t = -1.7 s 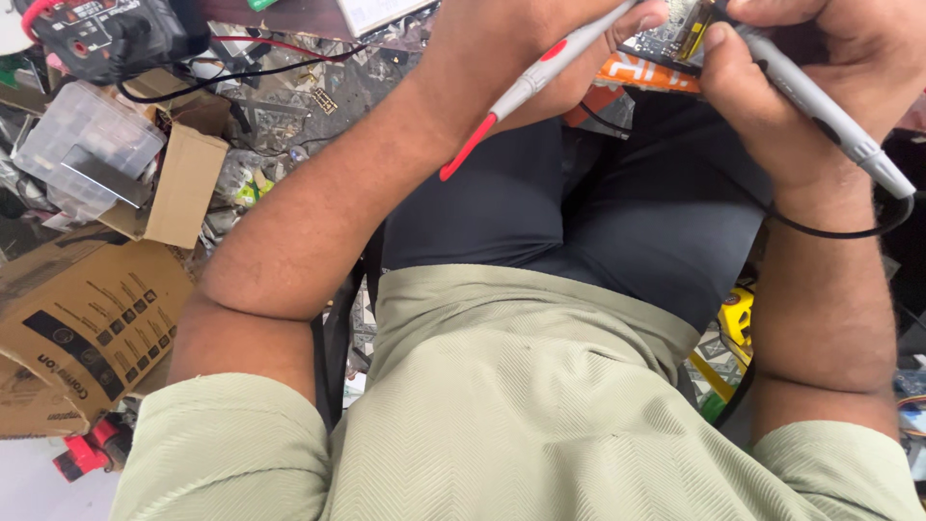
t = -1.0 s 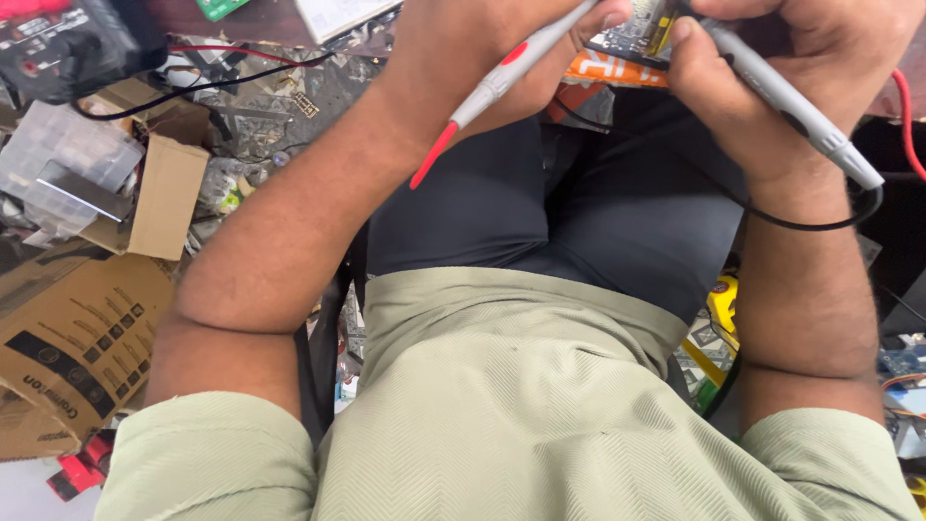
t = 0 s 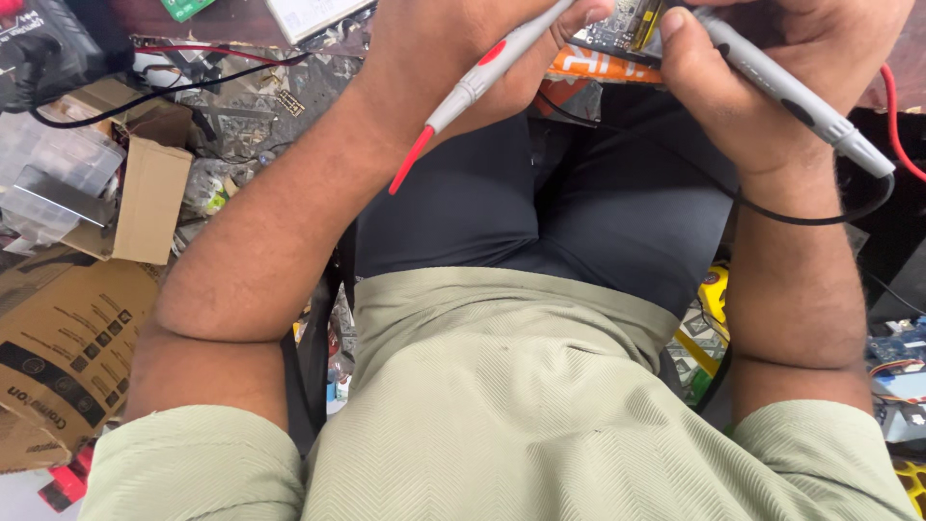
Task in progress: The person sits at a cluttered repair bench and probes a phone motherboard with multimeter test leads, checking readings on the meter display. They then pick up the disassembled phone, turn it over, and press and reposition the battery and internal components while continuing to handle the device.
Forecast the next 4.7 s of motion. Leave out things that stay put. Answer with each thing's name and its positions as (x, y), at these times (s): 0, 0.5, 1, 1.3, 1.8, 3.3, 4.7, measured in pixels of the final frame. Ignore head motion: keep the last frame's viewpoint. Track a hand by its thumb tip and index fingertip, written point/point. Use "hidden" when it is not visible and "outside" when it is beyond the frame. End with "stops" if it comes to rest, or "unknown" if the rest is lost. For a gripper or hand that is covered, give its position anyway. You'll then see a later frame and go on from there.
gray multimeter probe with red lead: (491, 65) (498, 69) (518, 63) (519, 56) (520, 50) (486, 83) (487, 89)
gray multimeter probe with black lead: (794, 93) (797, 103) (777, 89) (785, 90) (786, 85) (799, 110) (747, 144)
left hand: (569, 22)/(573, 9) (564, 29)/(590, 11) (602, 13)/(577, 16) (604, 8)/(587, 1) (610, 4)/outside (582, 30)/outside (580, 36)/(589, 10)
right hand: (724, 35)/(737, 19) (725, 44)/(735, 29) (699, 49)/(703, 36) (698, 42)/(702, 29) (704, 27)/(709, 13) (716, 38)/(714, 29) (650, 72)/(670, 55)

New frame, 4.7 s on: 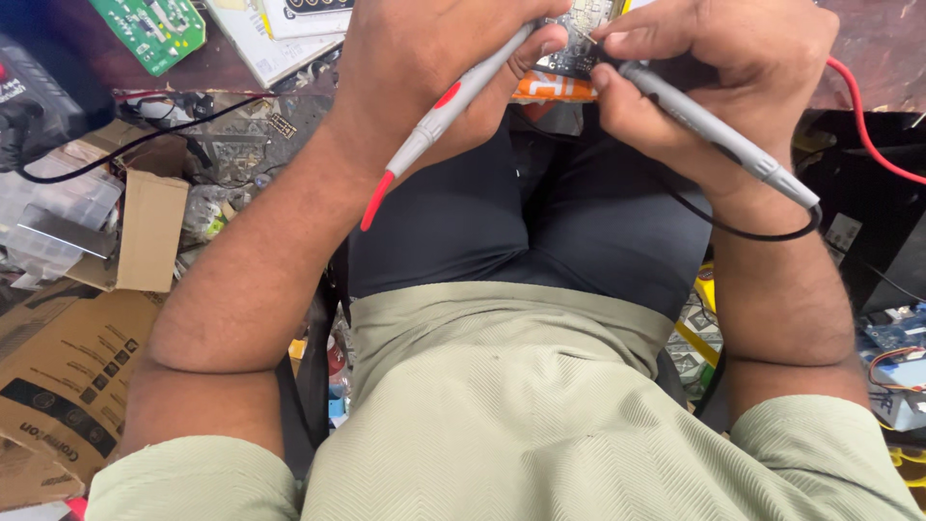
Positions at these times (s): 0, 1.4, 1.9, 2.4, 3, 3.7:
gray multimeter probe with red lead: (454, 100) (462, 93) (469, 94) (489, 84) (488, 91) (484, 90)
gray multimeter probe with black lead: (715, 132) (725, 123) (728, 126) (725, 109) (727, 118) (750, 100)
left hand: (538, 43)/(544, 17) (554, 32)/(529, 35) (554, 34)/(536, 35) (560, 36)/outside (561, 41)/(563, 14) (559, 36)/(543, 30)
right hand: (615, 70)/(632, 51) (639, 70)/(656, 48) (645, 71)/(664, 50) (638, 66)/(654, 42) (639, 66)/(656, 42) (659, 71)/(675, 47)

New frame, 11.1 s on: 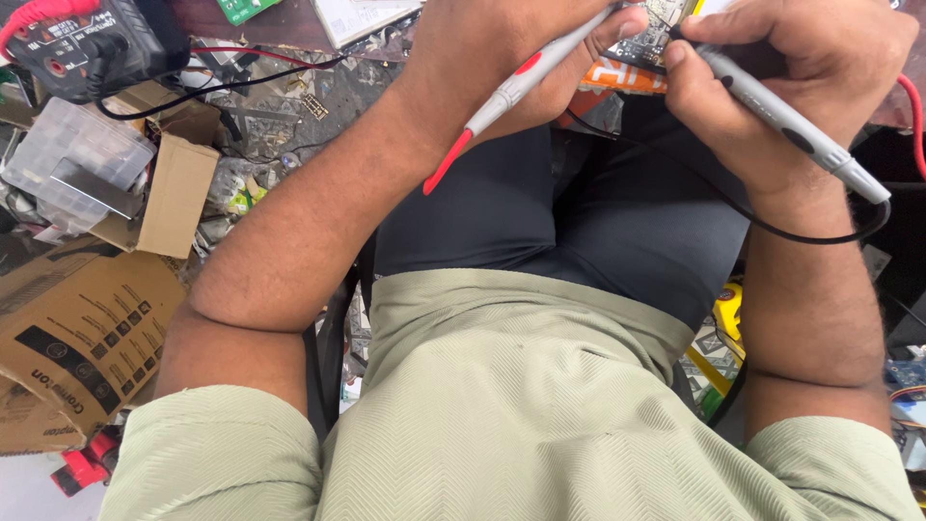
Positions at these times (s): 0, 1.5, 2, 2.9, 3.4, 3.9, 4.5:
gray multimeter probe with red lead: (530, 72) (542, 66) (536, 71) (534, 58) (545, 48) (517, 41) outside
gray multimeter probe with black lead: hidden hidden hidden (763, 109) (772, 97) (751, 90) (679, 30)
left hand: (626, 22)/(612, 11) (633, 25)/(627, 1) (628, 22)/(615, 11) (625, 15)/outside (641, 11)/outside (599, 3)/outside outside

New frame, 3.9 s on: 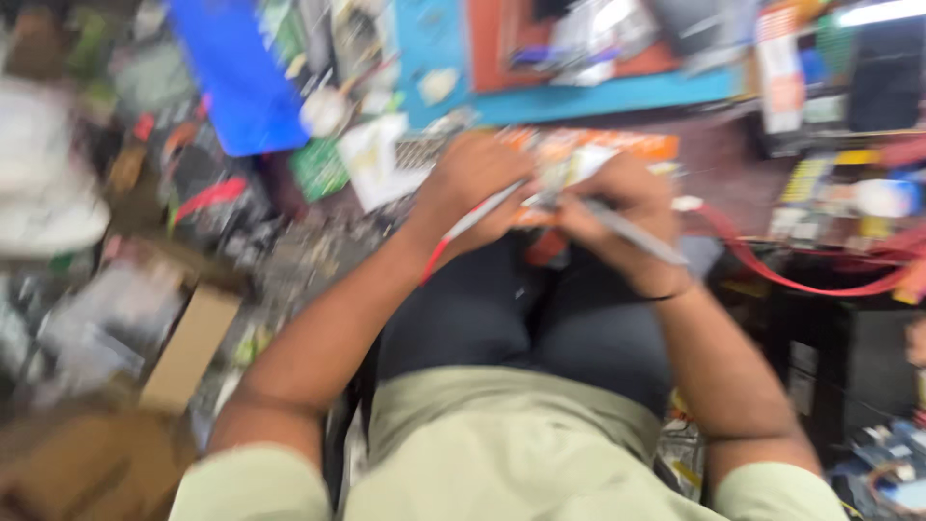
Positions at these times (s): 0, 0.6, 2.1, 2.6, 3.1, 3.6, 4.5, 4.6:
gray multimeter probe with red lead: (479, 213) (451, 181) (455, 180) (480, 201) (488, 212) (492, 221) (494, 215) (494, 214)
gray multimeter probe with black lead: (632, 233) (580, 202) (592, 195) (606, 192) (595, 200) (591, 203) stops
left hand: (526, 191)/(525, 177) (506, 165)/(507, 150) (516, 165)/(515, 152) (502, 179)/(521, 157) (504, 188)/(525, 160) (530, 197)/(526, 157) (530, 205)/(528, 154) (530, 205)/(528, 153)
right hand: (560, 208)/(577, 199) (534, 189)/(544, 176) (541, 184)/(549, 172) (555, 169)/(543, 157) (541, 177)/(538, 158) (535, 180)/(539, 157) (536, 186)/(542, 161) (535, 186)/(543, 163)

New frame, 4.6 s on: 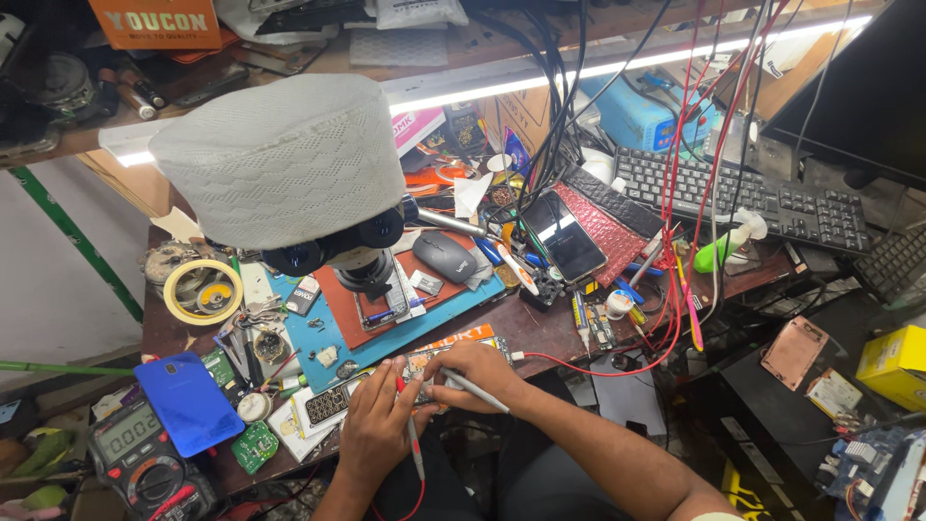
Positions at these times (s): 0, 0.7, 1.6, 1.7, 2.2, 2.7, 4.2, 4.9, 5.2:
left hand: (435, 408)/(415, 374) (440, 414)/(418, 371) (442, 414)/(418, 371) (443, 414)/(418, 371) (443, 414)/(418, 369) (445, 415)/(419, 371) (446, 427)/(422, 374) stops

